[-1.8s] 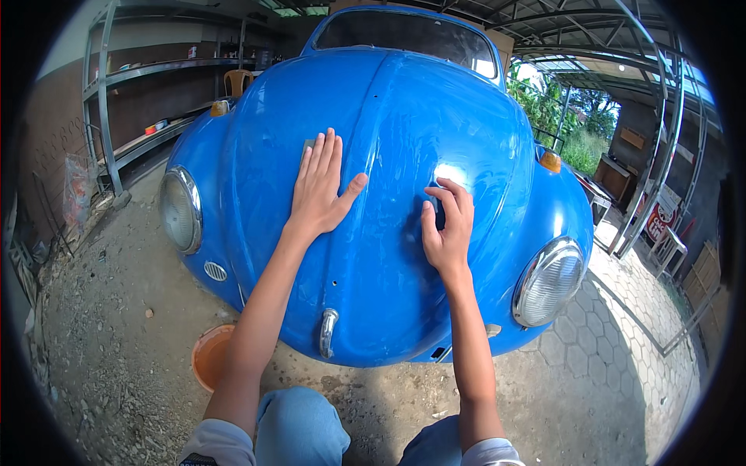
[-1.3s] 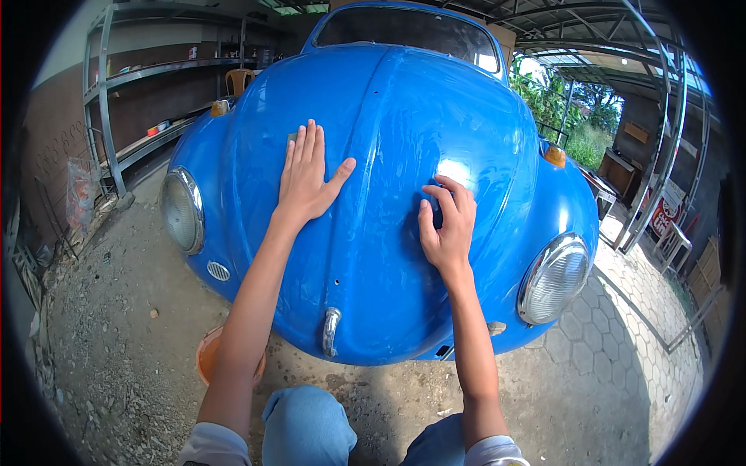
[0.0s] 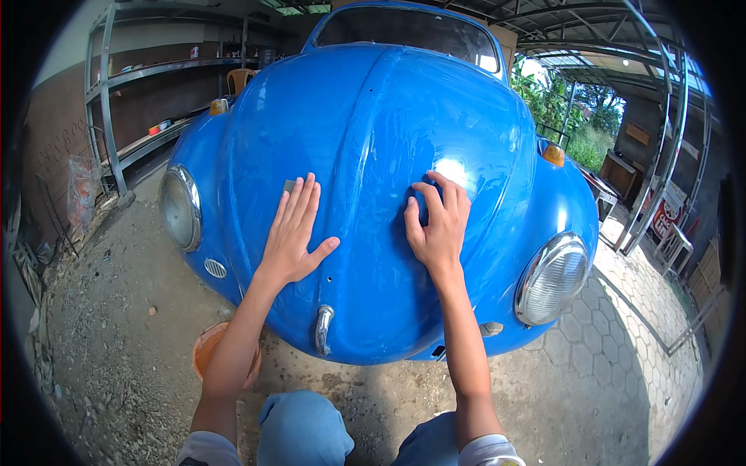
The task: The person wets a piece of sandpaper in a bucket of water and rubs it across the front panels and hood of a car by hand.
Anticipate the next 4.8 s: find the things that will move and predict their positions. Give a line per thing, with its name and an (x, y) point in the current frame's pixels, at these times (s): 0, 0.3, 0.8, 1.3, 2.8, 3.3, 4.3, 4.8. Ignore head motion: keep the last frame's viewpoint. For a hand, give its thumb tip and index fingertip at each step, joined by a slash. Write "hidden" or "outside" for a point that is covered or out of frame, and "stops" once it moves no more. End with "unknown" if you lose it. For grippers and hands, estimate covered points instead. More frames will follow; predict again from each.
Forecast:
gray sandpaper sheet: (291, 193) (306, 168) (309, 156) (276, 187) (293, 171) (344, 149) (404, 234) (412, 228)
left hand: (341, 238)/(315, 181) (360, 212)/(328, 157) (368, 194)/(334, 145) (327, 217)/(300, 171) (349, 200)/(320, 152) (409, 199)/(373, 137) (366, 249)/(391, 195) (247, 303)/(259, 299)
right hand: (413, 201)/(418, 187) (415, 200)/(419, 187) (416, 205)/(419, 190) (381, 212)/(382, 194) (367, 235)/(364, 206) (445, 222)/(453, 197) (391, 248)/(409, 206) (403, 243)/(421, 204)

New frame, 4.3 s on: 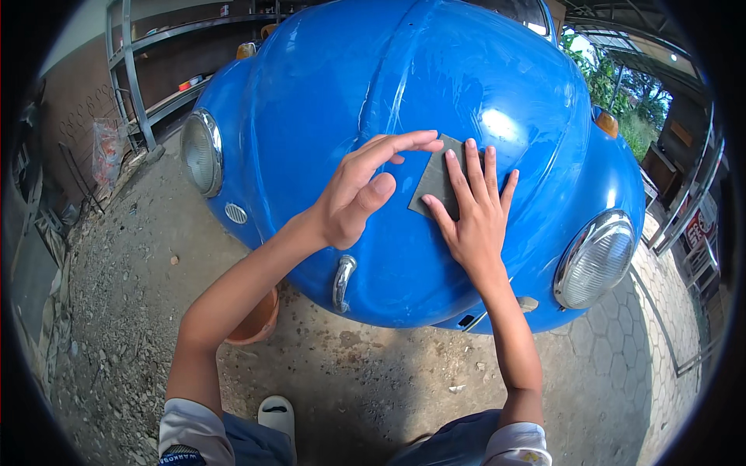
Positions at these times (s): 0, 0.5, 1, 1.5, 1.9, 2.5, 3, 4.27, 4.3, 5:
gray sandpaper sheet: (441, 182) (451, 175) (439, 183) (299, 296) (261, 326) (259, 319) (252, 319) (250, 235) (255, 227) (261, 190)
left hand: (392, 182)/(428, 130) (260, 249)/(274, 246) (279, 272)/(290, 278) (256, 317)/(249, 319) (256, 335)/(256, 329) (254, 334)/(254, 324) (252, 328)/(250, 325) (230, 239)/(246, 246) (231, 235)/(246, 240) (294, 234)/(278, 192)
right hand: (425, 197)/(449, 149) (439, 191)/(462, 148) (431, 183)/(432, 153) (256, 325)/(238, 315) (265, 325)/(265, 316) (266, 330)/(263, 323) (257, 320)/(254, 313) (246, 220)/(236, 209) (250, 206)/(238, 191) (269, 173)/(268, 163)

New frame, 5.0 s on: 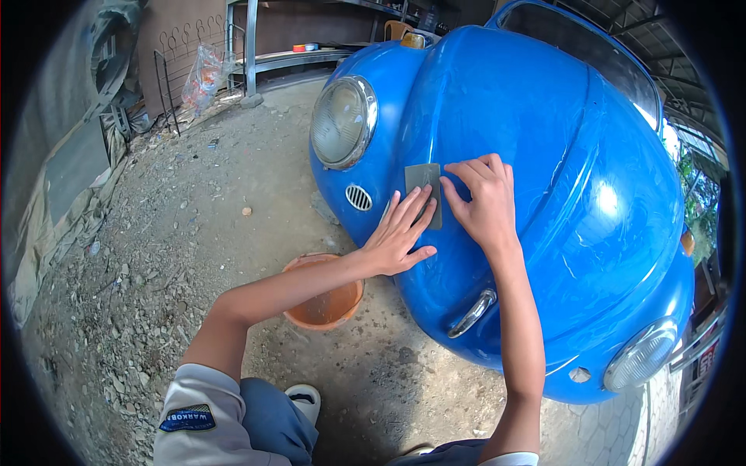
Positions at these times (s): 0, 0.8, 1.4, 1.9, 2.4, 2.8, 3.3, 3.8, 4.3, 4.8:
gray sandpaper sheet: (423, 192) (422, 133) (408, 171) (402, 181) (398, 157) (405, 179) (430, 168) (443, 134) (471, 90) (564, 153)
left hand: (433, 247)/(433, 200) (448, 161)/(430, 114) (421, 198)/(405, 147) (418, 217)/(397, 160) (411, 178)/(395, 138) (416, 219)/(403, 160) (442, 225)/(437, 159) (475, 185)/(455, 118) (538, 141)/(500, 82) (600, 242)/(581, 155)
right hand: (446, 181)/(449, 171) (476, 183)/(481, 177) (494, 191)/(497, 182) (492, 201)/(495, 193) (461, 212)/(463, 203) (455, 229)/(459, 219) (467, 215)/(469, 206) (509, 184)/(509, 180) (619, 177)/(618, 172) (633, 189)/(632, 183)

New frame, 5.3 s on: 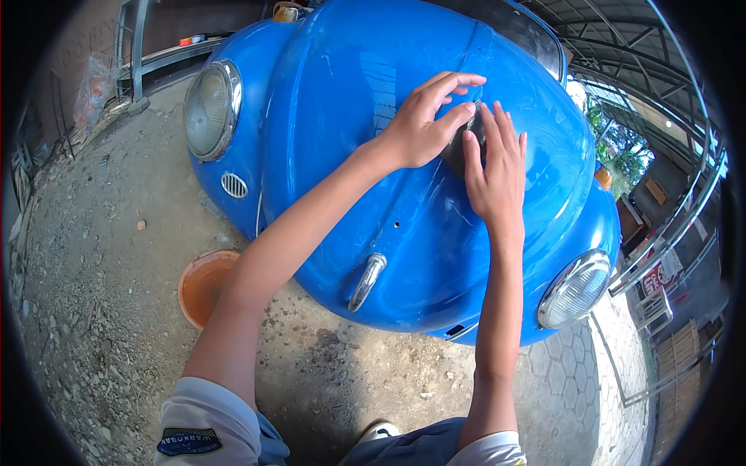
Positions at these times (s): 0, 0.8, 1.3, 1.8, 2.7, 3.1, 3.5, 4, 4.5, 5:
gray sandpaper sheet: (463, 146) (464, 146) (463, 198) (527, 197) (520, 251) (532, 249) (567, 200) (506, 130) (467, 95) (452, 76)
left hand: (473, 109)/(483, 82) (405, 118)/(411, 94) (401, 170)/(418, 134) (459, 166)/(481, 135) (455, 158)/(470, 127) (450, 170)/(464, 137) (464, 174)/(476, 135) (423, 133)/(429, 98) (386, 105)/(393, 79) (373, 106)/(378, 80)
right hand: (468, 135)/(486, 106) (409, 160)/(470, 126) (409, 222)/(464, 172) (494, 200)/(540, 171) (485, 251)/(539, 233) (512, 241)/(556, 235) (561, 180)/(584, 193) (453, 131)/(510, 111) (417, 90)/(467, 72) (401, 81)/(451, 58)

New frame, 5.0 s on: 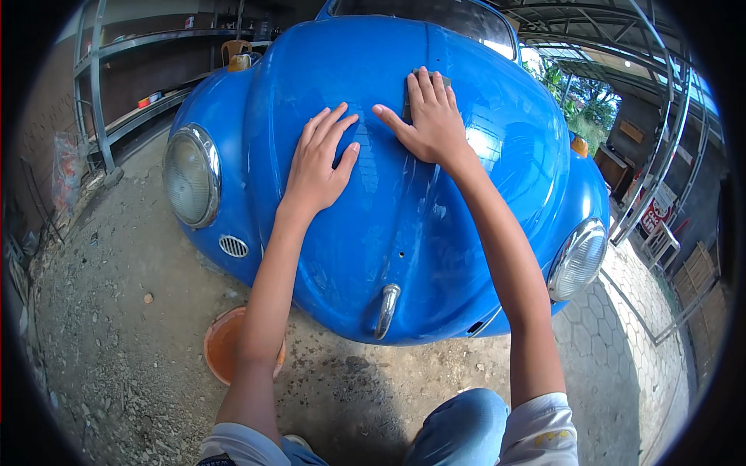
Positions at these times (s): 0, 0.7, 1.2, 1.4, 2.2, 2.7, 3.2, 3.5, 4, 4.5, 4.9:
gray sandpaper sheet: (424, 96) (418, 112) (423, 112) (421, 121) (406, 105) (384, 93) (373, 84) (399, 125) (334, 86) (286, 105) (291, 119)
left hand: (357, 145)/(355, 117) (367, 143)/(365, 115) (428, 138)/(423, 98) (435, 151)/(414, 98) (448, 134)/(411, 79) (427, 111)/(387, 69) (398, 96)/(380, 68) (419, 154)/(409, 114) (358, 93)/(333, 67) (314, 104)/(286, 86) (314, 126)/(291, 101)
right hand: (377, 114)/(418, 76) (374, 130)/(407, 93) (445, 132)/(448, 116) (452, 130)/(451, 116) (490, 121)/(464, 116) (479, 120)/(455, 117) (449, 123)/(440, 122) (453, 132)/(442, 132) (396, 136)/(393, 133) (366, 137)/(363, 136) (336, 152)/(334, 148)

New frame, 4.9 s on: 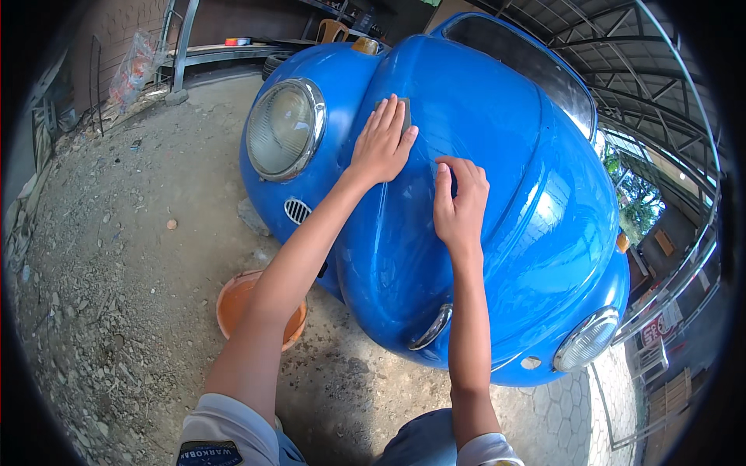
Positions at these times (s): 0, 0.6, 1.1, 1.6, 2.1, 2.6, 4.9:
gray sandpaper sheet: (396, 118) (367, 138) (386, 159) (388, 166) (255, 318) (258, 328) (257, 332)
left hand: (418, 134)/(401, 101) (375, 157)/(367, 121) (397, 187)/(392, 143) (393, 199)/(397, 155) (257, 321)/(260, 313) (252, 328)/(255, 321) (248, 330)/(248, 328)
right hand: (443, 166)/(438, 162) (437, 170)/(432, 165) (436, 179)/(430, 171) (433, 197)/(429, 182) (269, 327)/(268, 320) (261, 335)/(265, 320) (271, 336)/(270, 335)

